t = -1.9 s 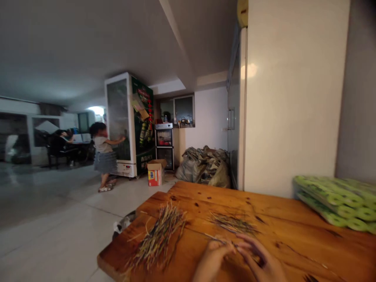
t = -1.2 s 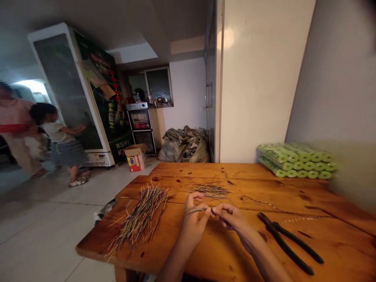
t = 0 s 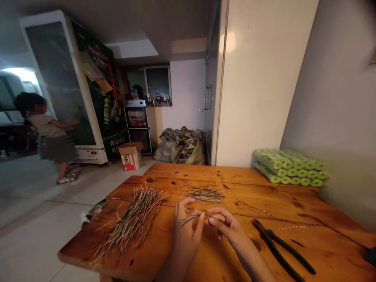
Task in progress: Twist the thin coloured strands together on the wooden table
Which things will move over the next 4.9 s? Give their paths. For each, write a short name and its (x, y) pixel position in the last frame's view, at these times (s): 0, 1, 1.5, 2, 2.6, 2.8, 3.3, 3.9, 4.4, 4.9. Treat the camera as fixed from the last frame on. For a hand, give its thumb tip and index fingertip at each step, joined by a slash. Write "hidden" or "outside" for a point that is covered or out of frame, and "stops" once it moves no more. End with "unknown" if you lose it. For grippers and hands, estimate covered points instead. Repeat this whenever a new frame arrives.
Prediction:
thin purple and dark strands: (201, 215) (204, 219) (198, 215) (200, 208) (196, 214) (195, 213) (192, 207) (197, 208) (189, 208) (189, 209)
left hand: (201, 214)/(205, 219) (202, 218)/(204, 220) (200, 214)/(204, 222) (198, 208)/(199, 208) (195, 208)/(197, 206) (194, 207)/(197, 206) (188, 205)/(188, 202) (194, 207)/(193, 205) (183, 203)/(182, 199) (187, 204)/(184, 200)
right hand: (210, 217)/(208, 213) (211, 221)/(209, 220) (210, 218)/(204, 208) (204, 213)/(200, 221) (198, 215)/(194, 228) (198, 214)/(193, 228) (214, 206)/(203, 210) (216, 205)/(208, 210) (209, 219)/(206, 218) (206, 223)/(206, 225)

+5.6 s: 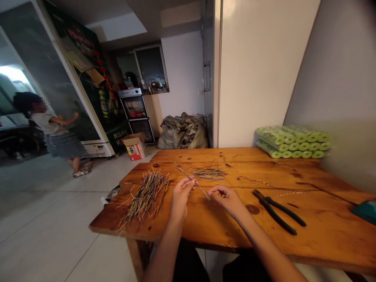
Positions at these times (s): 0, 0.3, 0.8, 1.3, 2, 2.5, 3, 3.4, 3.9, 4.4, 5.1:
thin purple and dark strands: (197, 185) (198, 183) (202, 188) (203, 188) (199, 184) (199, 185) (212, 192) (214, 194) (207, 189) (201, 185) (203, 185)
thin pale strand: hidden hidden hidden hidden hidden hidden hidden hidden (195, 169) (187, 170) (187, 178)
left hand: (195, 181)/(194, 178) (196, 181)/(195, 178) (200, 182)/(199, 179) (202, 182)/(201, 180) (197, 181)/(195, 177) (198, 181)/(196, 178) (214, 195)/(215, 191) (216, 197)/(218, 193) (207, 186)/(206, 184) (196, 180)/(197, 177) (183, 176)/(177, 166)
right hand: (211, 193)/(209, 195) (210, 193)/(209, 196) (209, 192)/(209, 196) (208, 191)/(209, 196) (210, 193)/(210, 197) (216, 184)/(214, 183) (217, 181)/(213, 178) (222, 179)/(219, 180) (217, 179)/(217, 176) (206, 189)/(204, 193) (210, 189)/(209, 195)

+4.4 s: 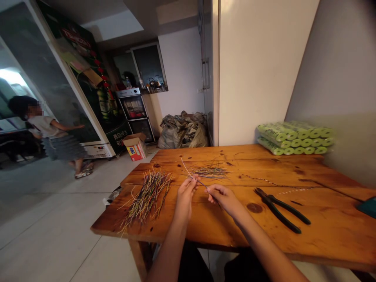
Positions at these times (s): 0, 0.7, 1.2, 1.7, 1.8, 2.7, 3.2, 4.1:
thin purple and dark strands: (203, 185) (204, 185) (206, 185) (207, 184) (208, 184) (201, 189) (204, 256) (226, 232)
thin pale strand: (187, 170) (188, 178) (188, 178) (187, 177) (188, 176) (188, 174) (170, 185) (173, 183)
left hand: (197, 180)/(198, 177) (184, 177)/(177, 166) (184, 177)/(179, 166) (183, 177)/(179, 169) (182, 177)/(180, 170) (195, 184)/(199, 180) (176, 192)/(180, 190) (186, 191)/(189, 186)
right hand: (207, 189)/(206, 193) (212, 189)/(211, 195) (214, 189)/(212, 195) (214, 188)/(212, 193) (213, 187)/(213, 193) (203, 189)/(202, 191) (197, 242)/(192, 243) (228, 221)/(219, 217)

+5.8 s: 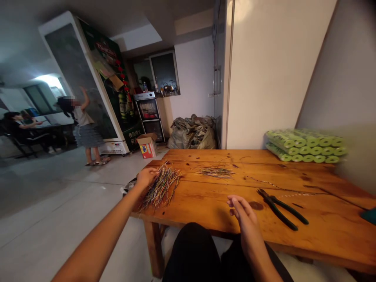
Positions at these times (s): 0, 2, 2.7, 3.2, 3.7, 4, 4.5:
thin purple and dark strands: (236, 203) (221, 159) (222, 164) (220, 163) (220, 165) (215, 166) (215, 166)
left hand: (160, 173)/(159, 173) (213, 166)/(214, 169) unknown
right hand: (233, 198)/(228, 197) (222, 160)/(221, 162) (220, 166)/(220, 167) (221, 162)/(220, 163) (220, 164)/(219, 165) (217, 165)/(216, 168) (218, 163)/(218, 165)

